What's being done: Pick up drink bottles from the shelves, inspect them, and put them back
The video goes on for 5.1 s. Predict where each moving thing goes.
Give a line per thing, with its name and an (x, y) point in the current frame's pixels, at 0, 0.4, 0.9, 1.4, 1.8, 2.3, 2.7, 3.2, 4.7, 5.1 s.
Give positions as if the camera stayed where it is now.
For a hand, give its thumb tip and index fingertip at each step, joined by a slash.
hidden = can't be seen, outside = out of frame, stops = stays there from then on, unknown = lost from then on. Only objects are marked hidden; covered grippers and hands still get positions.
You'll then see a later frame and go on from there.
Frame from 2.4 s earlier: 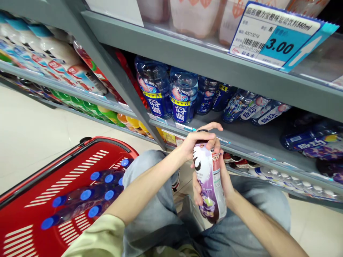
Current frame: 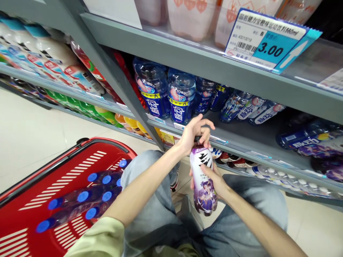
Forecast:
purple and white grape soda bottle with black cap: (203, 177) (207, 183) (209, 186) (202, 176) (202, 168) (225, 163) (240, 158) (263, 127) (329, 145) (326, 143)
left hand: (204, 114)/(214, 129) (200, 112)/(211, 126) (199, 115)/(210, 124) (201, 116)/(207, 124) (194, 124)/(199, 131) (216, 172)/(213, 151) (236, 176)/(231, 158) (270, 143)/(259, 122) (309, 165)/(305, 155) (316, 163)/(308, 142)
right hand: (199, 164)/(193, 170) (212, 162)/(191, 165) (217, 160)/(192, 167) (193, 169)/(195, 158) (193, 173)/(201, 152) (223, 167)/(231, 151) (240, 167)/(253, 148) (208, 193)/(212, 194) (199, 189)/(196, 186) (199, 191)/(199, 191)

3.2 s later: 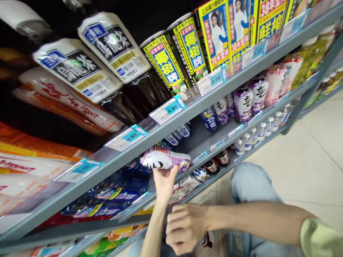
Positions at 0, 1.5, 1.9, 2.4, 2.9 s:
purple and white grape soda bottle with black cap: (165, 160) (218, 116) (219, 114) (227, 109) (231, 108)
left hand: (176, 164)/(164, 157) (225, 135)/(218, 132) (229, 128)/(214, 122) (234, 126)/(222, 114) (237, 124)/(225, 115)
right hand: (168, 247)/(173, 243) (176, 242)/(174, 242) (179, 243)/(182, 242) (179, 245)/(182, 239) (177, 245)/(175, 242)

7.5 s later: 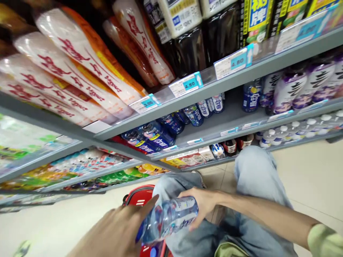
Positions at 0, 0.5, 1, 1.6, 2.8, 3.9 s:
clear blue Mizone bottle with white label: (170, 218) (197, 154) (197, 149) (194, 151) stops
right hand: (192, 235)/(178, 208) (199, 169)/(194, 166) (204, 149)/(198, 153) (204, 153)/(200, 156) (203, 151)/(199, 153) (205, 155)/(204, 161)

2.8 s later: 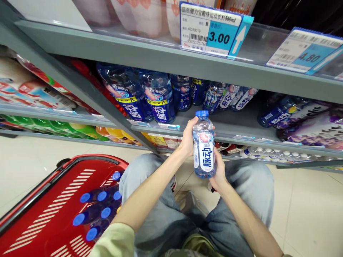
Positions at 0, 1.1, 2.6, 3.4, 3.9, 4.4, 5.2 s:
clear blue Mizone bottle with white label: (204, 146) (203, 146) (201, 148) (203, 149) (202, 155) (201, 153) (200, 157)
left hand: (198, 117)/(209, 122) (190, 116)/(202, 117) (194, 117)/(199, 112) (197, 118)/(198, 113) (196, 124)/(203, 115) (194, 118)/(194, 114) (211, 131)/(209, 126)
right hand: (213, 148)/(204, 148) (215, 154)/(208, 159) (213, 158)/(203, 165) (215, 158)/(203, 161) (207, 163)/(189, 172) (216, 155)/(207, 155) (193, 170)/(195, 163)

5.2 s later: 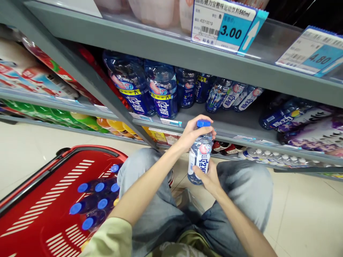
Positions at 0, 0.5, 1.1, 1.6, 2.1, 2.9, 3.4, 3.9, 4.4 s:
clear blue Mizone bottle with white label: (200, 153) (201, 158) (204, 163) (203, 162) (203, 161) (202, 163) (200, 161) (199, 164) (204, 172)
left hand: (213, 129)/(211, 123) (209, 124)/(211, 121) (206, 123)/(211, 121) (205, 122)/(209, 120) (205, 119)/(209, 120) (203, 119)/(210, 122) (211, 124)/(211, 128) (214, 127)/(212, 132) (215, 129)/(215, 131)
right hand: (192, 166)/(195, 160) (211, 158)/(192, 163) (213, 157)/(188, 169) (213, 155)/(188, 166) (212, 155)/(188, 166) (212, 157)/(187, 166) (211, 157)/(194, 159) (201, 160)/(196, 157) (215, 160)/(193, 161)

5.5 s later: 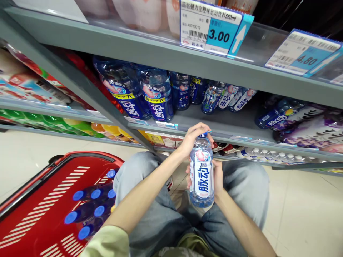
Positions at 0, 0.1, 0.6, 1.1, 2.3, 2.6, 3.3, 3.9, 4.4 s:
clear blue Mizone bottle with white label: (202, 171) (202, 171) (202, 171) (202, 172) (198, 171) (198, 168) (200, 157) (192, 164) (194, 162)
left hand: (208, 129)/(209, 131) (208, 129)/(209, 131) (208, 128)/(209, 131) (209, 128)/(209, 131) (204, 132)/(213, 141) (205, 130)/(215, 141) (206, 133)/(204, 128) (175, 126)/(184, 124) (182, 125)/(190, 122)

